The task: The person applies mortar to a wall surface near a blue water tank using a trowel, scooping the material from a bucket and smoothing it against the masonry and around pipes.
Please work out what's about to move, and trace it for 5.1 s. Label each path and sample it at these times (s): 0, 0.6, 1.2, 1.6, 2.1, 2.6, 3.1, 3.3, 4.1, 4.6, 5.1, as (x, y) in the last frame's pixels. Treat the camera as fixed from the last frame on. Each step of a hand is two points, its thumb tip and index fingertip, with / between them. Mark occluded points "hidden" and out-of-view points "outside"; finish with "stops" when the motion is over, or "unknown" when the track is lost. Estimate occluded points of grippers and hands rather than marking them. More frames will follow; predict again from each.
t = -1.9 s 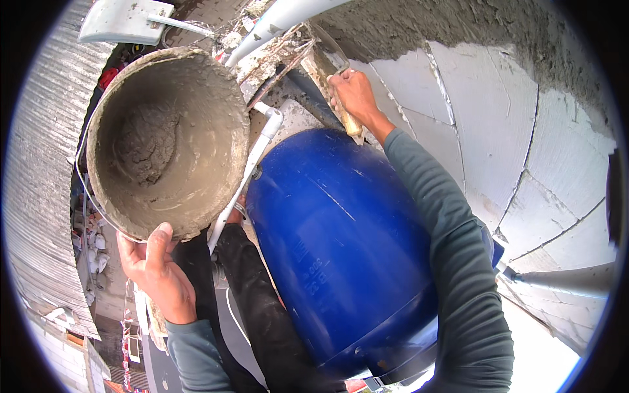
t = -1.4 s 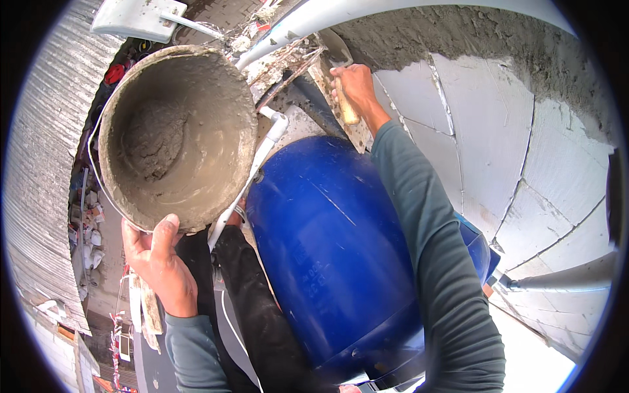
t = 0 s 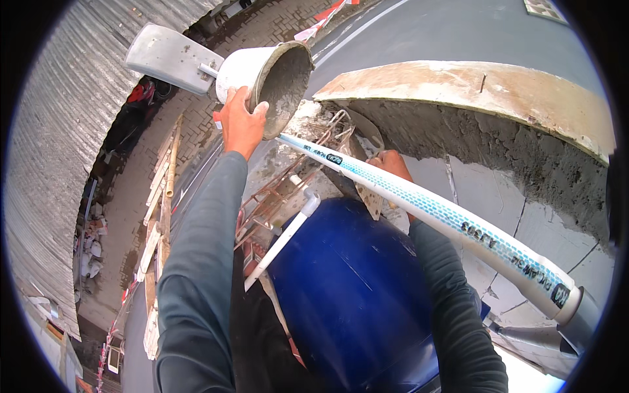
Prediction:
white mortar bucket: (265, 86) (290, 78) (305, 69) (302, 68) (305, 69) (304, 70) (302, 71) (301, 71) (300, 72) (301, 73) (282, 81)
wooden-handled trowel: (374, 143) (379, 148) (370, 140) (367, 134) (379, 143) (357, 109) (339, 101) (343, 97) (354, 110) (351, 102) (370, 116)
left hand: (267, 105)/(252, 99) (304, 98)/(288, 85) (310, 92)/(306, 77) (308, 93)/(305, 75) (307, 97)/(306, 77) (307, 97)/(307, 78) (310, 101)/(310, 83) (308, 100)/(309, 81) (305, 100)/(306, 80) (305, 101)/(305, 82) (262, 93)/(256, 84)
right hand: (374, 163)/(380, 167) (372, 165)/(381, 171) (362, 156)/(369, 162) (361, 151)/(367, 156) (374, 164)/(380, 170) (358, 135)/(360, 133) (344, 113)/(346, 112) (353, 118)/(357, 115) (359, 126)/(362, 126) (350, 120)/(363, 124) (364, 140)/(368, 146)

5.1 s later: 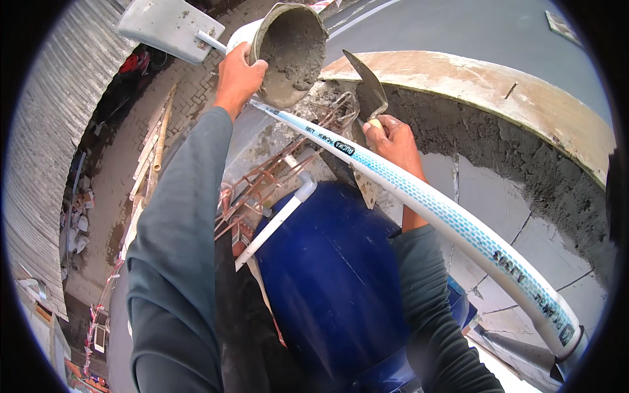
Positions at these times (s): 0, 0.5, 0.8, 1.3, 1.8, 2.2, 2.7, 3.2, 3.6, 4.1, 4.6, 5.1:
white mortar bucket: (280, 54) (163, 152) (213, 344) outside outside outside outside outside outside outside outside outside
wooden-handled trowel: (375, 100) (368, 188) (403, 337) outside (413, 392) outside outside outside outside outside outside outside
left hand: (257, 65)/(251, 55) (155, 244)/(135, 214) outside/(172, 370) outside outside outside outside outside outside unknown
right hand: (366, 125)/(370, 132) (367, 202)/(364, 208) (394, 363)/(392, 353) outside outside outside outside outside outside outside outside outside

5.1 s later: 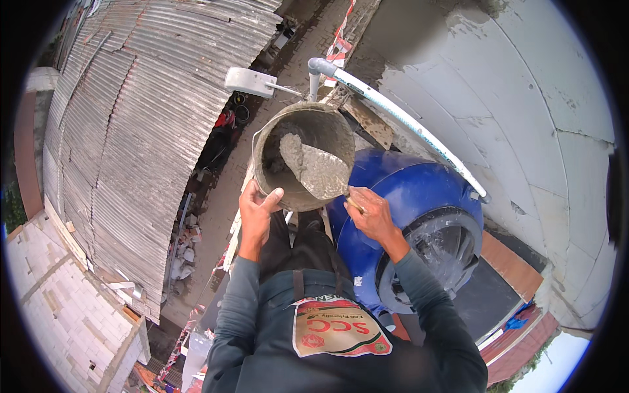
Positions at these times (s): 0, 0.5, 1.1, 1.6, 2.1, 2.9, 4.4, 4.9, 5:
white mortar bucket: (303, 155) (308, 147) (293, 142) (271, 122) stops
wooden-handled trowel: (331, 179) (336, 171) (369, 138) (362, 115) (359, 102) (363, 100) (356, 92) stops
left hand: (282, 190)/(274, 181) (289, 179)/(281, 167) (282, 172)/(274, 165) (270, 149)/(261, 147) (273, 152)/(264, 148) (272, 148)/(263, 145) (274, 145)/(267, 144) stops
right hand: (348, 204)/(350, 191) (352, 194)/(353, 180) (376, 164)/(381, 151) (361, 130)/(369, 124) (356, 123)/(363, 117) (365, 118)/(369, 114) (353, 98)/(355, 100) stops

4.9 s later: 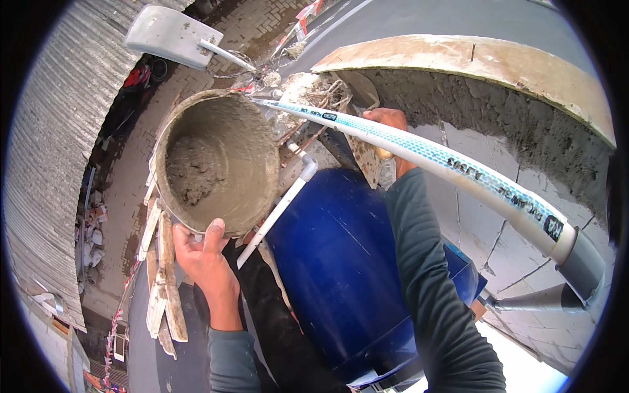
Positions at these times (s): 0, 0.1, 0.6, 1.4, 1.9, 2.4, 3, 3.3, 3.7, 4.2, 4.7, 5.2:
white mortar bucket: (217, 162) (213, 164) (220, 160) (222, 163) (220, 162) (226, 159) (225, 158) (224, 159) (229, 156) stops
wooden-handled trowel: (369, 100) (369, 102) (381, 120) (358, 94) (371, 102) (374, 114) (371, 107) (358, 101) (363, 103) (365, 100) (359, 97) (355, 103)
left hand: (219, 222)/(199, 212) (217, 221)/(201, 217) (221, 217)/(203, 213) (223, 220)/(205, 213) (222, 218)/(206, 215) (224, 216)/(208, 213) (224, 213)/(209, 211) (224, 214)/(208, 208) (228, 211)/(211, 208) stops
right hand: (369, 113)/(364, 116) (371, 116)/(368, 120) (383, 134)/(383, 134) (353, 107)/(356, 110) (371, 117)/(371, 122) (373, 135)/(374, 131) (370, 126)/(372, 130) (359, 116)/(362, 123) (362, 117)/(363, 119) (366, 117)/(367, 123) (355, 108)/(357, 115) (350, 113)/(354, 119)

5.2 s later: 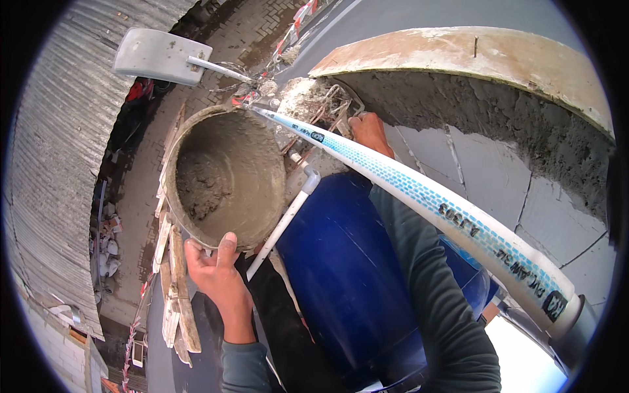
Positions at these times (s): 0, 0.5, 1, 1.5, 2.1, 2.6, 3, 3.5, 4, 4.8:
white mortar bucket: (225, 178) (224, 177) (207, 183) (223, 199) (247, 223) outside outside outside hidden outside
wooden-handled trowel: (356, 106) (398, 135) (319, 206) (244, 216) (251, 237) outside outside outside outside outside
left hand: (229, 235)/(214, 234) (230, 237)/(213, 230) (215, 243)/(189, 222) (211, 262)/(194, 244) (214, 299)/(192, 263) outside outside unknown
right hand: (351, 118)/(356, 123) (406, 158)/(406, 166) (356, 246)/(346, 212) (284, 221)/(272, 198) (285, 288)/(282, 277) outside outside outside outside outside

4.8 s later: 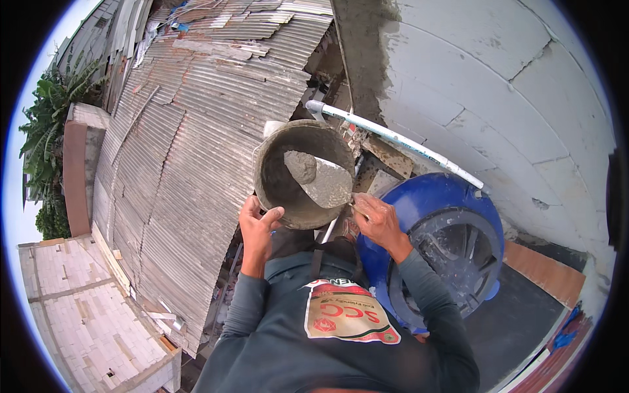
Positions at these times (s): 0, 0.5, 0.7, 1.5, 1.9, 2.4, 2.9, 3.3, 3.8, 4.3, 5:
white mortar bucket: (304, 174) (297, 167) (293, 165) (303, 173) (303, 176) (303, 179) (301, 180) (303, 179) (307, 172) stops
wooden-handled trowel: (334, 189) (334, 194) (327, 198) (327, 201) (328, 205) (327, 207) (327, 209) (334, 201) (361, 183) (371, 157) (381, 144)
left hand: (281, 209)/(266, 208) (288, 188)/(273, 192) (287, 183)/(269, 193) (293, 190)/(284, 192) (296, 192)/(285, 195) (292, 199)/(282, 201) (299, 195)/(285, 198) (288, 198)/(279, 200) (291, 194)/(283, 195) (300, 185)/(295, 185) (305, 187)/(299, 185)
right hand: (357, 209)/(354, 198) (358, 210)/(352, 196) (353, 213)/(346, 199) (353, 216)/(346, 203) (352, 221)/(347, 209) (353, 222)/(346, 209) (353, 222)/(346, 210) (352, 221)/(352, 212) (372, 205)/(374, 195) (366, 178)/(374, 171) (381, 165)/(388, 161)

